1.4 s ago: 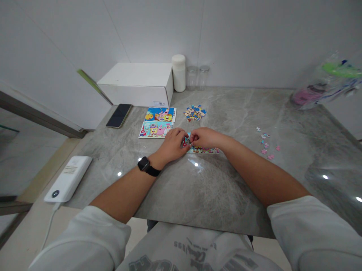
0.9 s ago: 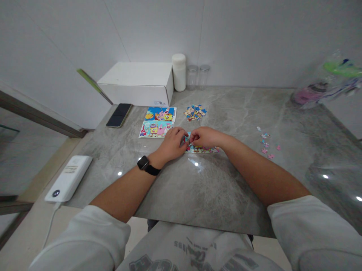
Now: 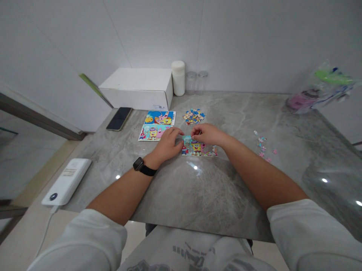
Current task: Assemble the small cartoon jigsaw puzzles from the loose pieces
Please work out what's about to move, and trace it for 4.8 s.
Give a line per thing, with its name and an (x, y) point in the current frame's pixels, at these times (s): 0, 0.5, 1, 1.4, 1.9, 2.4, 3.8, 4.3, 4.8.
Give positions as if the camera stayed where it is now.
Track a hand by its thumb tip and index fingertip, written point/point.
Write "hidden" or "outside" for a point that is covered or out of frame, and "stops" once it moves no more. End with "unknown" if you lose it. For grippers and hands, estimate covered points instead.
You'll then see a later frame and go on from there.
left hand: (182, 143)/(185, 136) (185, 149)/(185, 140) (185, 151)/(184, 141) (184, 151)/(184, 142) (185, 151)/(184, 141) (185, 151)/(185, 142) (183, 137)/(182, 140) stops
right hand: (194, 138)/(191, 138) (189, 141)/(187, 142) (189, 142)/(186, 142) (189, 142)/(186, 142) (189, 142)/(186, 143) (190, 135)/(191, 136) (188, 139)/(188, 137) (188, 143)/(183, 140) (188, 143)/(185, 141)

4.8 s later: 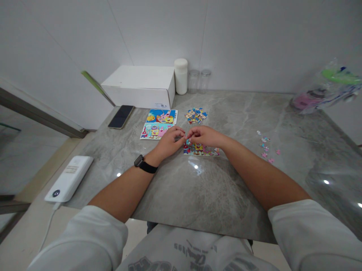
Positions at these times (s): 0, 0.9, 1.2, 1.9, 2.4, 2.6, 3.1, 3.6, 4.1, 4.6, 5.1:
light blue patterned puzzle piece: (188, 142) (188, 141) (190, 137) (195, 134) (193, 132) (193, 132) (192, 133) (193, 136) (192, 136) (193, 137) (203, 137)
left hand: (186, 138)/(185, 140) (186, 137)/(186, 139) (187, 138)/(186, 140) (195, 141)/(192, 146) (194, 136)/(190, 141) (193, 136)/(190, 142) (195, 138)/(192, 142) (195, 140)/(191, 143) (193, 137)/(189, 142) (187, 134)/(187, 140) (196, 153)/(202, 149)
right hand: (190, 143)/(187, 141) (188, 145)/(190, 144) (190, 137)/(192, 137) (193, 132)/(197, 133) (192, 132)/(196, 133) (192, 132)/(196, 134) (191, 133)/(196, 134) (192, 136)/(195, 137) (191, 140)/(195, 141) (193, 139)/(197, 140) (206, 138)/(207, 140)

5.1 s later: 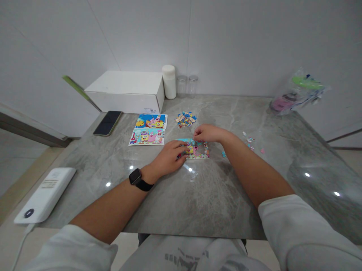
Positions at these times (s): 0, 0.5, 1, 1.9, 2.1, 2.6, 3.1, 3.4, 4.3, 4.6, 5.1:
light blue patterned puzzle piece: (193, 141) (192, 141) (197, 141) (196, 142) (196, 142) (193, 141) (192, 138) (193, 137) (193, 136) (193, 136) (209, 130)
left hand: (187, 157)/(192, 152) (187, 159)/(194, 155) (186, 159)/(194, 155) (187, 159)/(194, 155) (187, 158)/(194, 155) (187, 159)/(194, 155) (172, 140)/(178, 138) (168, 135)/(173, 136) (170, 133)/(173, 141) (170, 133)/(173, 141) (178, 144)/(180, 139)
right hand: (196, 141)/(197, 143) (195, 140)/(196, 143) (199, 139)/(200, 141) (197, 142)/(198, 144) (197, 142)/(198, 144) (195, 140)/(195, 142) (196, 137)/(195, 139) (196, 136)/(196, 138) (196, 136)/(196, 138) (196, 136)/(196, 138) (213, 130)/(213, 132)

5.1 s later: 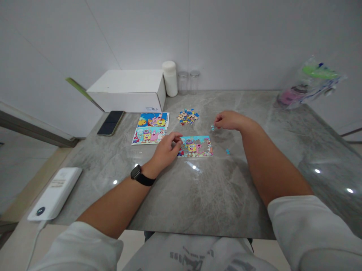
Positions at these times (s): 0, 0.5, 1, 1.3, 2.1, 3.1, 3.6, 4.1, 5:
turquoise puzzle piece: (228, 152) (228, 152) (228, 152) (228, 152) (228, 152) (228, 152) (228, 152) (229, 151) (195, 142)
left hand: (180, 143)/(183, 137) (182, 146)/(185, 138) (182, 147)/(185, 139) (183, 148)/(186, 140) (185, 150)/(189, 145) (174, 139)/(176, 130) (175, 139)/(176, 130) (175, 139)/(176, 129) (183, 142)/(185, 142)
right hand: (216, 127)/(216, 129) (220, 126)/(221, 129) (219, 126)/(219, 127) (217, 127)/(219, 127) (218, 125)/(218, 125) (220, 130)/(217, 126) (231, 150)/(225, 147) (233, 155)/(230, 153) (196, 143)/(195, 141)

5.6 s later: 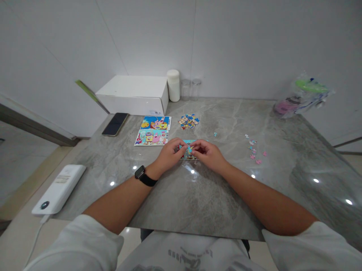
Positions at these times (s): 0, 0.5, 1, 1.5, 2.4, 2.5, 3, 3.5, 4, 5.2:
left hand: (187, 146)/(185, 151) (186, 148)/(185, 152) (185, 150)/(185, 151) (185, 150)/(185, 151) (184, 157)/(185, 151) (184, 159)/(184, 153) (184, 160)/(186, 156) (183, 156)/(185, 150) (172, 136)/(171, 142) (179, 148)/(177, 148)
right hand: (191, 153)/(189, 148) (197, 151)/(188, 148) (196, 153)/(189, 154) (196, 153)/(189, 155) (192, 159)/(185, 158) (192, 160)/(185, 159) (192, 159)/(186, 159) (193, 158)/(185, 158) (236, 119)/(231, 114) (219, 136)/(215, 132)

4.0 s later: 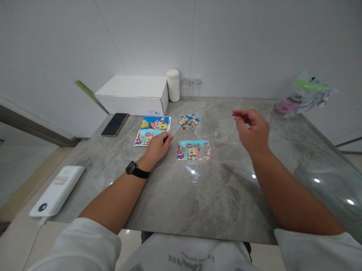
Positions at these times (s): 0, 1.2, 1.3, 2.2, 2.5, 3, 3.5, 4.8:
light blue patterned puzzle piece: (215, 134) (216, 134) (216, 134) (218, 137) (217, 133) (211, 134) (183, 139) (181, 147)
left hand: (172, 137)/(171, 142) (179, 149)/(177, 148) (179, 148)/(177, 148) (174, 142)/(176, 140) (174, 142)/(176, 140) (178, 143)/(179, 141) (184, 142)/(183, 144) (179, 148)/(179, 146)
right hand: (237, 119)/(231, 114) (220, 136)/(215, 132) (221, 136)/(214, 132) (217, 139)/(219, 139) (216, 136)/(214, 132) (211, 138)/(209, 133) (184, 144)/(183, 139) (185, 146)/(182, 147)

